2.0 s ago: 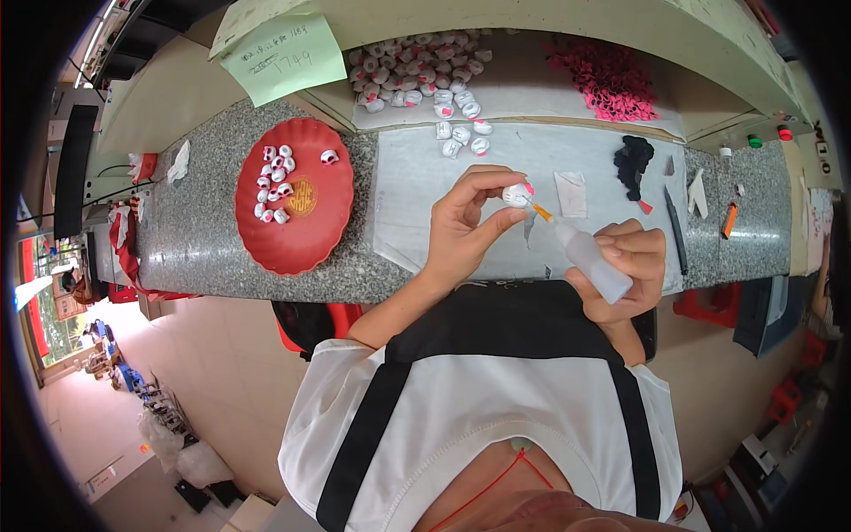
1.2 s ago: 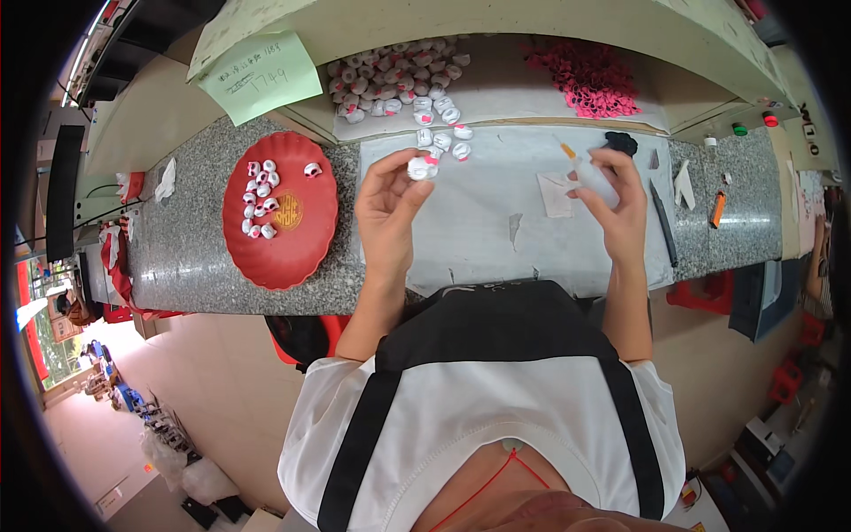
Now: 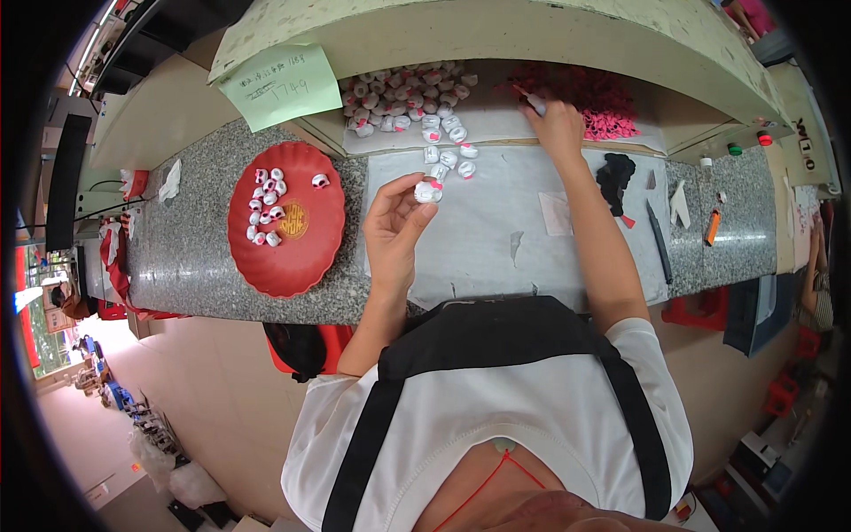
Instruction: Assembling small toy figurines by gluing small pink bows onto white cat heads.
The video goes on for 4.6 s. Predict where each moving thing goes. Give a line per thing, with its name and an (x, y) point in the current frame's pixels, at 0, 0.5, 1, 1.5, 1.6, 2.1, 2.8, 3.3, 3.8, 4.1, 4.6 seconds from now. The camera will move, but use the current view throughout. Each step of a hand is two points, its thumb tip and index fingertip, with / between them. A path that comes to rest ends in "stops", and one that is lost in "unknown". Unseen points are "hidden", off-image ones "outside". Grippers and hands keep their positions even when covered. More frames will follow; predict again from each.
glue bottle with orange nozzle: (536, 102) (582, 180) (570, 220) (558, 230) (561, 233) (564, 235) (571, 211) (576, 234) (532, 264) (541, 249) (593, 216)
white toy cat head: (428, 192) (477, 191) (522, 213) (524, 227) (525, 231) (525, 232) (497, 213) (491, 216) (484, 227) (467, 238) (276, 254)
small pink and black bow: hidden (535, 176) (518, 216) hidden hidden hidden (498, 219) hidden hidden hidden hidden
small white tissue: (555, 213) (555, 213) (555, 213) (555, 213) (555, 213) (555, 213) (555, 213) (524, 211) (504, 218) (494, 228) (565, 206)
left hand: (436, 207)/(419, 175) (478, 207)/(470, 174) (508, 225)/(514, 201) (509, 238)/(514, 210) (510, 241)/(515, 214) (511, 242)/(515, 214) (486, 218)/(489, 198) (490, 225)/(488, 199) (494, 235)/(487, 210) (479, 237)/(474, 214) (415, 188)/(414, 173)
right hand: (527, 108)/(541, 97) (543, 179)/(547, 175) (531, 220)/(538, 213) (516, 243)/(523, 207) (518, 242)/(524, 211) (525, 242)/(525, 213) (543, 220)/(541, 201) (545, 221)/(547, 212) (518, 237)/(523, 228) (512, 237)/(513, 229) (571, 212)/(582, 189)

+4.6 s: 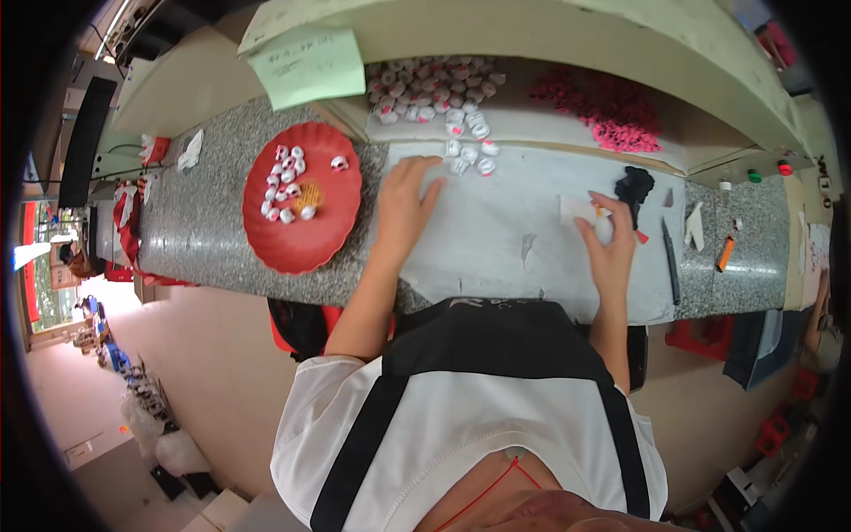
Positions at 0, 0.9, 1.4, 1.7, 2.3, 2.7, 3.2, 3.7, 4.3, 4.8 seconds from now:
glue bottle with orange nozzle: (604, 227) (633, 241) (582, 276) (583, 279) (583, 279) (579, 281) (602, 200) (551, 117) (565, 120) (602, 231)
white toy cat head: (459, 165) (514, 203) (514, 209) (515, 208) (520, 212) (522, 218) (440, 174) (439, 187) (446, 192) (526, 204)
left hand: (430, 183)/(430, 168) (516, 221)/(517, 187) (516, 230)/(509, 188) (517, 229)/(511, 191) (521, 233)/(515, 194) (524, 237)/(526, 203) (452, 194)/(441, 159) (447, 204)/(433, 169) (455, 208)/(441, 173) (522, 222)/(524, 188)
right hand: (583, 222)/(595, 199) (625, 247)/(646, 231) (548, 288)/(597, 268) (555, 289)/(599, 269) (555, 291)/(597, 272) (545, 288)/(592, 273) (587, 208)/(605, 192) (561, 125)/(562, 109) (560, 128)/(561, 114) (565, 233)/(573, 226)

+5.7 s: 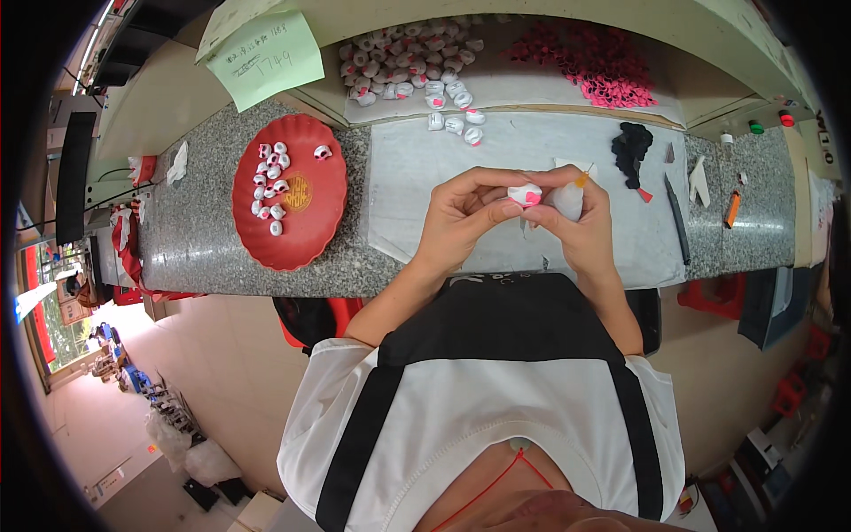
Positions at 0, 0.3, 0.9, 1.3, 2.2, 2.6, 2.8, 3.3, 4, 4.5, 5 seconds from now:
glue bottle with orange nozzle: (569, 199) (572, 201) (566, 207) (538, 186) (653, 201) (602, 251) (596, 252) (598, 255) (590, 257) (591, 147) (491, 66)
white toy cat head: (525, 194) (529, 197) (525, 205) (365, 186) (305, 150) stops
white toy cat head: (473, 134) (473, 134) (473, 134) (473, 134) (511, 166) (512, 178) (515, 182) (519, 184) (518, 190) (409, 150) (392, 174)
left hand: (516, 209)/(520, 179) (516, 212)/(523, 183) (517, 222)/(520, 191) (389, 196)/(377, 177) (512, 186)/(510, 148) (512, 198)/(506, 155) (514, 202)/(509, 158) (517, 202)/(513, 161) (520, 211)/(523, 172) (420, 170)/(403, 136) (387, 182)/(372, 154)
right hand: (523, 214)/(531, 184) (530, 214)/(533, 184) (530, 222)/(529, 194) (515, 202)/(514, 167) (643, 213)/(664, 191) (564, 263)/(622, 240) (557, 266)/(614, 242) (558, 265)/(616, 247) (554, 265)/(606, 246) (577, 155)/(588, 133) (511, 76)/(508, 70)

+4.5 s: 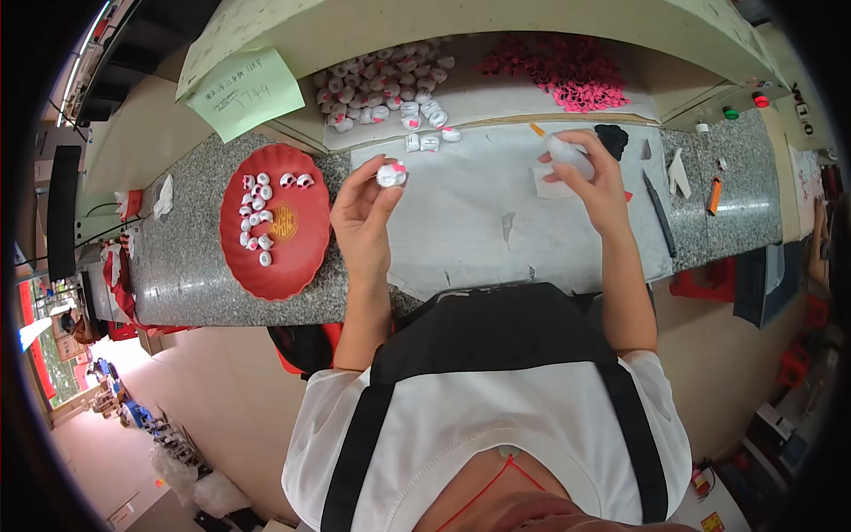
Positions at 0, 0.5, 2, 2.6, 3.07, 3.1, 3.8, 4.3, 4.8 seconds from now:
glue bottle with orange nozzle: (569, 156) (467, 81) (588, 209) (593, 216) (591, 218) (590, 218) (577, 219) stops
white toy cat head: (391, 174) (362, 198) (489, 189) (509, 197) (533, 205) (533, 206) (535, 216) (521, 214) (532, 215)
left hand: (403, 192)/(385, 160) (372, 206)/(356, 179) (488, 208)/(483, 169) (513, 216)/(509, 179) (525, 220)/(532, 192) (526, 221)/(532, 193) (524, 229)/(531, 203) (509, 226)/(509, 199) (523, 231)/(527, 202)
right hand: (556, 165)/(566, 142) (487, 90)/(484, 83) (541, 208)/(551, 201) (548, 221)/(554, 212) (549, 221)/(557, 213) (548, 220)/(557, 212) (536, 232)/(538, 200) (533, 241)/(529, 210) (537, 233)/(533, 204)

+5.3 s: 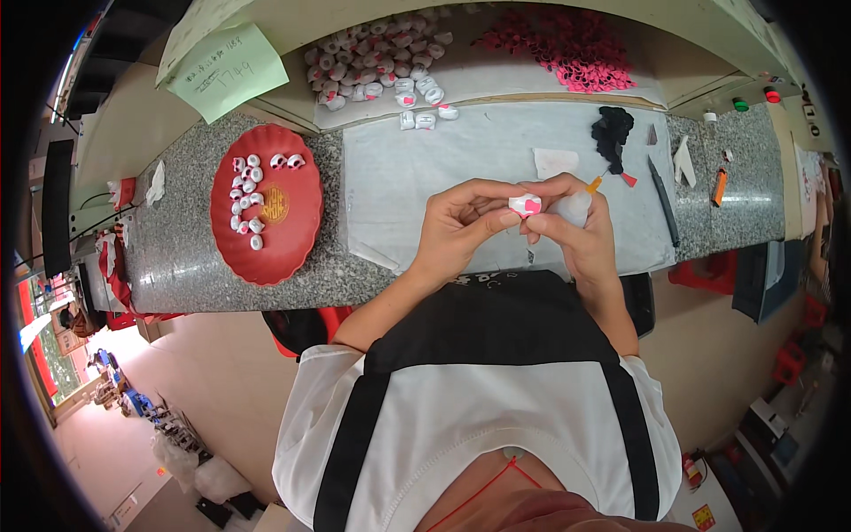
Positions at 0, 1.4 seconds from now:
glue bottle with orange nozzle: (573, 207) (612, 214)
left hand: (515, 217)/(519, 189) (617, 106)/(624, 75)
right hand: (534, 219)/(527, 190) (590, 215)/(600, 181)

